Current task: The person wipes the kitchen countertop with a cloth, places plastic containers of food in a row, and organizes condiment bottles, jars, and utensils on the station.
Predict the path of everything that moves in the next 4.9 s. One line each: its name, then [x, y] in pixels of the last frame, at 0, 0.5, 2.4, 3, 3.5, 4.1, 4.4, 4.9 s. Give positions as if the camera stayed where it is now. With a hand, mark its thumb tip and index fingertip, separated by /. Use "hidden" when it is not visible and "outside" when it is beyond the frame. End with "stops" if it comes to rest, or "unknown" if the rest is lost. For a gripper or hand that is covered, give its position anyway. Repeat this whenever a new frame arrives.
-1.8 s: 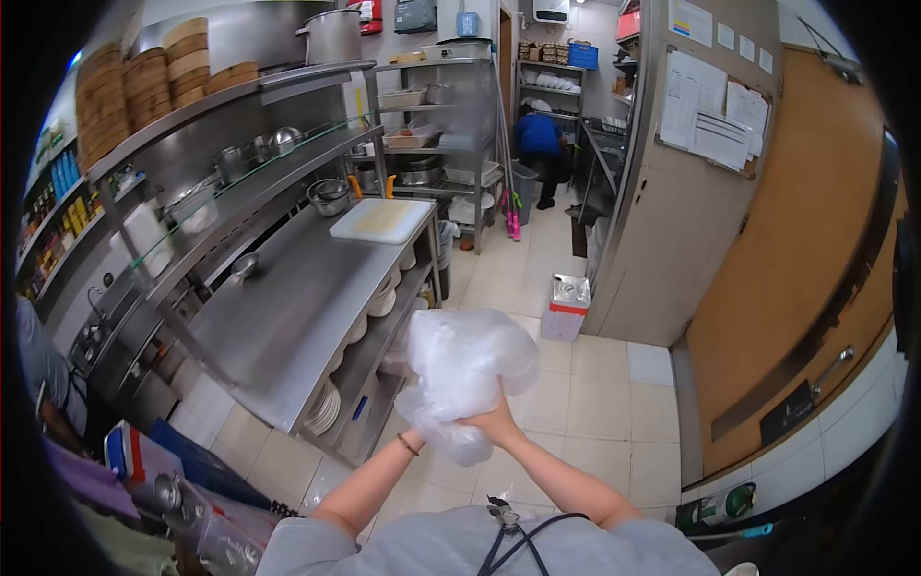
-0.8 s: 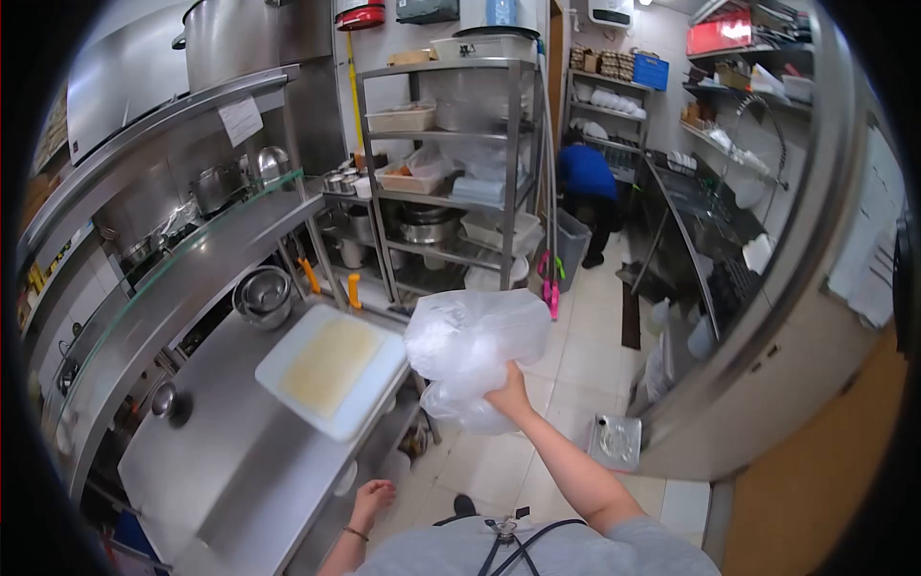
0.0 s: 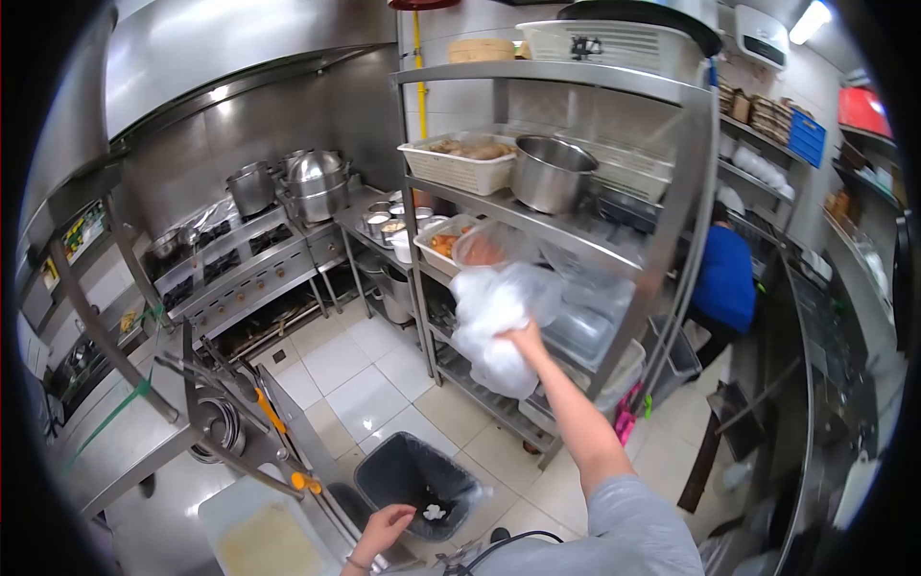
crumpled translucent plastic bag: [501, 320] [515, 256] hidden hidden hidden hidden hidden hidden
right hand: [499, 332]/[521, 306] [535, 281]/[553, 252] unknown

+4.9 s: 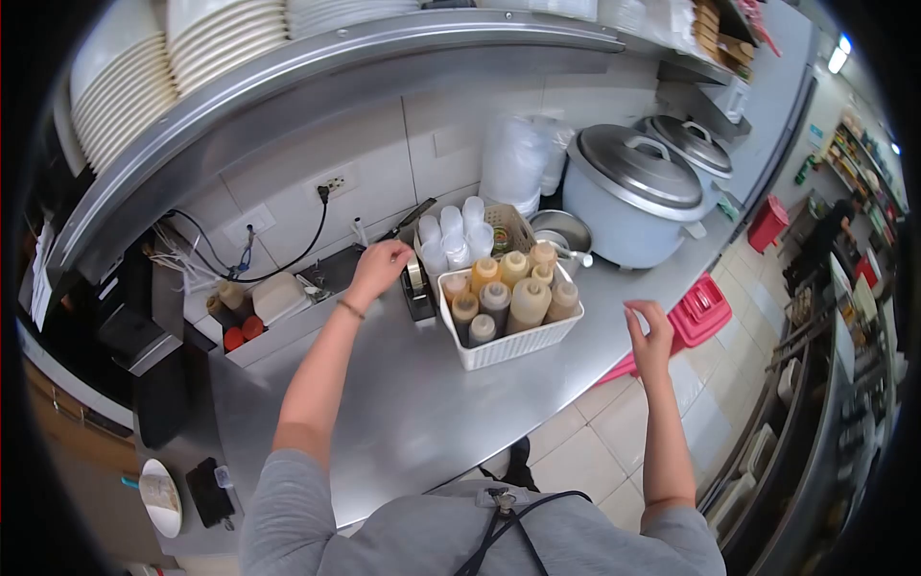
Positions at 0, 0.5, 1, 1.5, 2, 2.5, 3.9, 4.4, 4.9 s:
flat metal utensil: [419, 212] [391, 207] [361, 202] [368, 205] hidden hidden hidden [387, 210] [384, 222]
beige basket of small plastic cups: [472, 236] [478, 231] [469, 240] [458, 246] [461, 243] [460, 234] [462, 237] [452, 221] [454, 209]
left hand: [408, 253]/[405, 252] [434, 197]/[426, 204] [365, 209]/[359, 202] [377, 222]/[364, 209] [407, 271]/[403, 254] [432, 264]/[431, 262] [416, 183]/[414, 184] [376, 207]/[375, 205] [370, 221]/[367, 220]
right hand: [626, 313]/[627, 305] [539, 237]/[534, 234] [520, 226]/[520, 219] [502, 208]/[500, 198] [515, 212]/[511, 208] [518, 237]/[520, 232] [504, 237]/[509, 233] [506, 215]/[503, 195] [525, 330]/[513, 320]

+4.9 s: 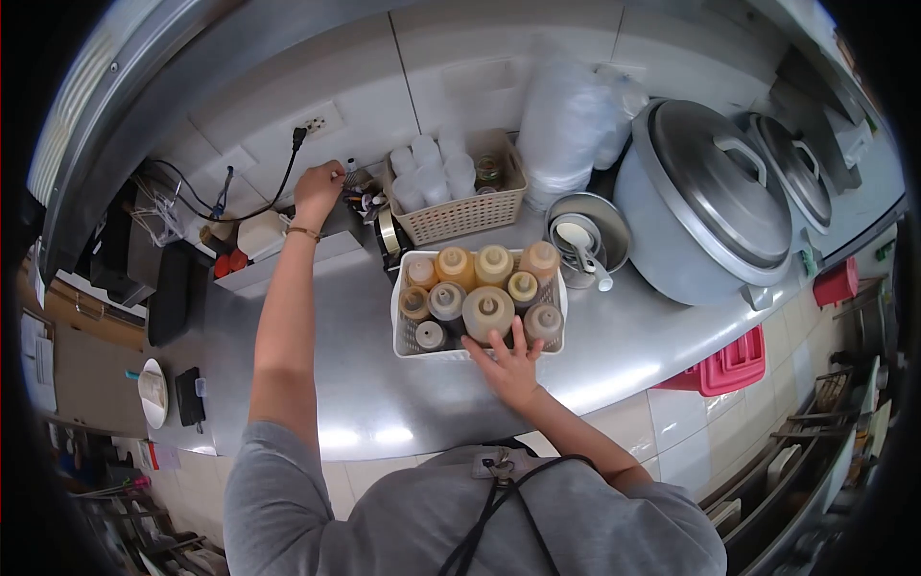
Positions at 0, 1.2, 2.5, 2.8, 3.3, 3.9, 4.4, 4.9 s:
white basket of squeeze bottles: [479, 302] [474, 253] stops
steel pot with rice paddles: [586, 239] [590, 263] [408, 371] [408, 371] [408, 371] [408, 371] [408, 371] [387, 371]
slim plastic sleeve of cups: [619, 112] [619, 112] [619, 112] [619, 112] [634, 135] [644, 198] [583, 175] [577, 171]
left hand: [341, 176]/[339, 173] [349, 232]/[343, 210] [598, 188]/[591, 149] [626, 113]/[644, 77] [637, 125]/[646, 102] [648, 177]/[641, 150] [569, 165]/[563, 125] [345, 366]/[346, 363]
right hand: [486, 352]/[470, 341] [619, 286]/[638, 268] [681, 189]/[688, 168] [675, 213]/[675, 198] [723, 221]/[722, 220] [712, 223]/[714, 217] [561, 232]/[582, 201] [579, 254]/[596, 225]

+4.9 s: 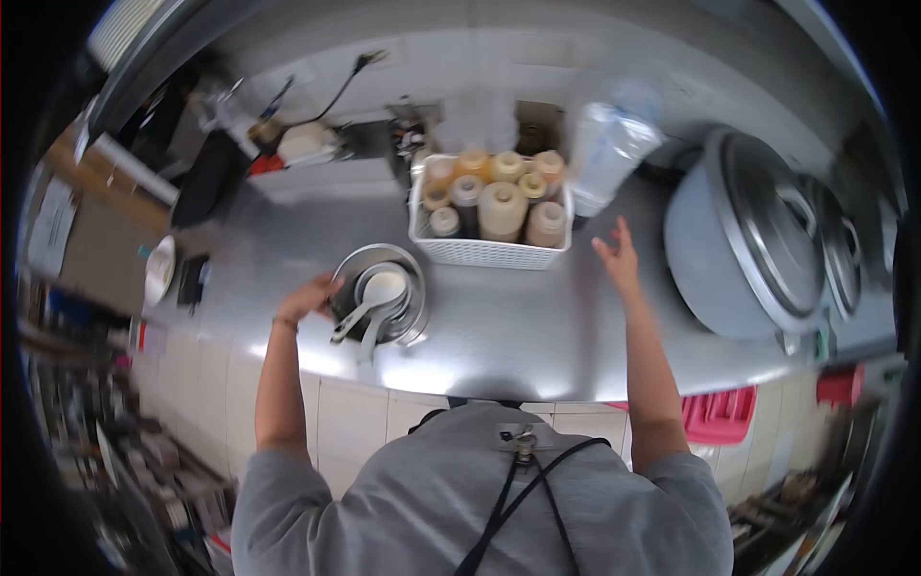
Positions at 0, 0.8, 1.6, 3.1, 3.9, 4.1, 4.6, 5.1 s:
steel pot with rice paddles: [378, 295] [550, 333] stops
large rice cooker with steel lid: [745, 238] [745, 238] [745, 238] [751, 245] [765, 260] [765, 260] [740, 241] [705, 214]
black power cords: [659, 174] [659, 174] hidden [870, 211] [780, 343] [775, 337] [778, 301] [779, 314]
left hand: [341, 279]/[344, 278] [614, 267]/[608, 245] [672, 169]/[672, 155] [881, 226]/[878, 227] [772, 426]/[791, 417] [769, 410]/[797, 387] [745, 338]/[757, 318] [749, 340]/[761, 321]
right hand: [596, 242]/[621, 221] [763, 368]/[767, 364] [763, 398]/[762, 395] [740, 337]/[762, 333] [786, 358]/[785, 346] [771, 359]/[773, 347] [769, 307]/[769, 294] [768, 329]/[770, 316]

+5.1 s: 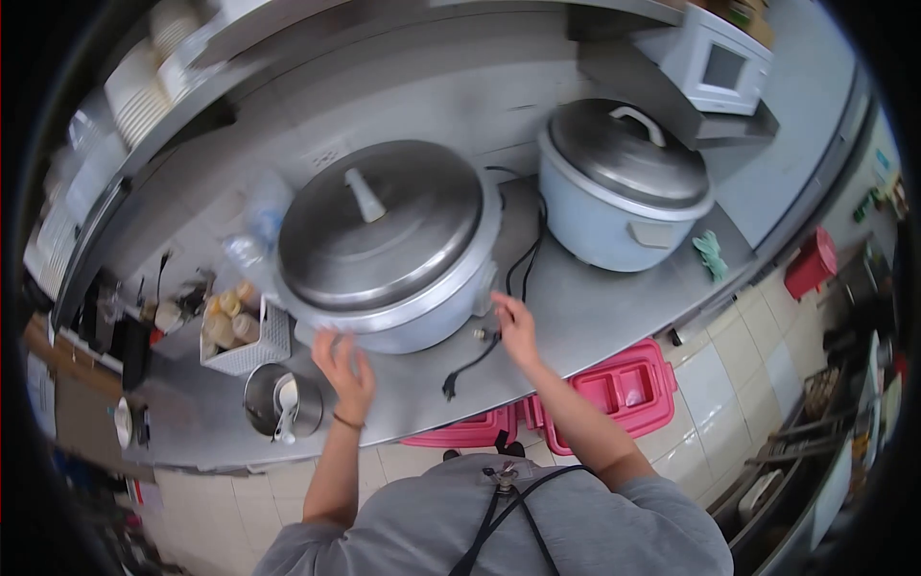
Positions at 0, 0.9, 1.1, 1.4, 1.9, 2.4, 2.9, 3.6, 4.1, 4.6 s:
steel pot with rice paddles: [283, 400] [283, 400] [283, 400] [283, 400] [283, 400] [283, 400] [283, 400] [283, 400] [283, 400] [300, 376]
large rice cooker with steel lid: [625, 184] [622, 187] [614, 197] [601, 211] [585, 190] [577, 189] stops
black power cords: [509, 288] [498, 320] [480, 325] [457, 349] [467, 346] [494, 332] [487, 365] stops
larger green cloth: [709, 255] [709, 255] [709, 255] [709, 255] [709, 255] [709, 255] [711, 248] [662, 282] [363, 512] outside
left hand: [368, 353]/[357, 330] [484, 378]/[485, 387] [470, 378]/[471, 388] [460, 383]/[461, 391] [477, 385]/[466, 392] [508, 340]/[508, 349] [434, 409]/[432, 407] [467, 426]/[469, 423] [342, 510]/[362, 486] outside
right hand: [499, 314]/[493, 299] [645, 235]/[657, 235] [608, 262]/[620, 255] [650, 284]/[674, 276] [636, 241]/[657, 235] [603, 285]/[613, 279] [701, 278]/[715, 263] [667, 292]/[668, 284] [397, 504]/[377, 495] [312, 402]/[318, 389]

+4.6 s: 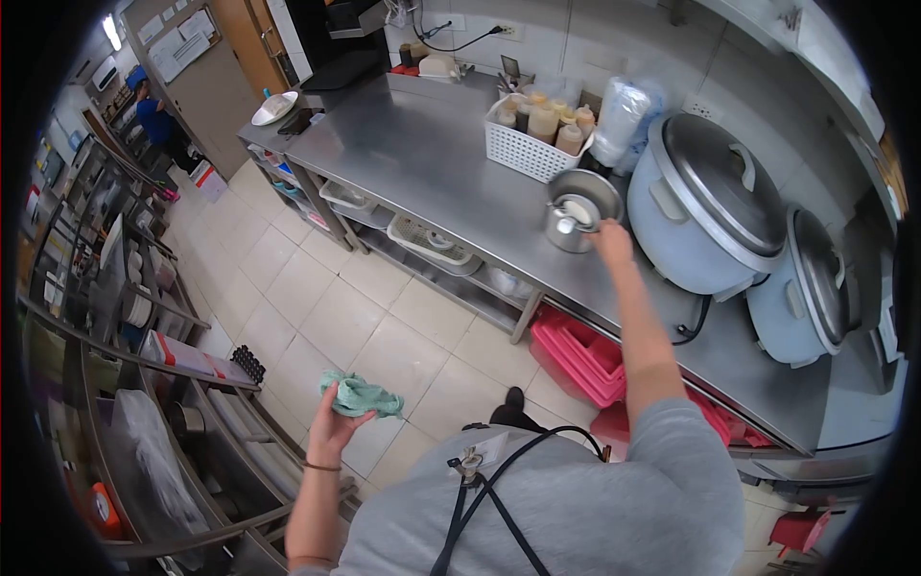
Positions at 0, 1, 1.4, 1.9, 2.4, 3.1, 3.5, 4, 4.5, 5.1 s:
steel pot with rice paddles: [581, 210] [598, 199] stops
larger green cloth: [361, 396] [463, 117] [444, 87] [441, 74] [484, 118] [443, 316] [498, 297] [516, 311] stops
small green rag: hidden [398, 153] [428, 167] stops
left hand: [332, 381]/[350, 374] [381, 115]/[391, 114] [418, 76]/[434, 54] [404, 60]/[412, 62] [427, 63]/[436, 60] [448, 290]/[452, 290] [491, 292]/[495, 290] [518, 282]/[513, 282] [517, 281]/[513, 283] [499, 290]/[508, 283]
right hand: [585, 236]/[599, 232] [461, 103]/[459, 106] [445, 73]/[446, 73] [450, 39]/[457, 39] [536, 145]/[528, 146] [522, 285]/[524, 282] [520, 287]/[520, 291] [509, 324]/[509, 327] [512, 292]/[509, 294] [514, 284]/[509, 286]

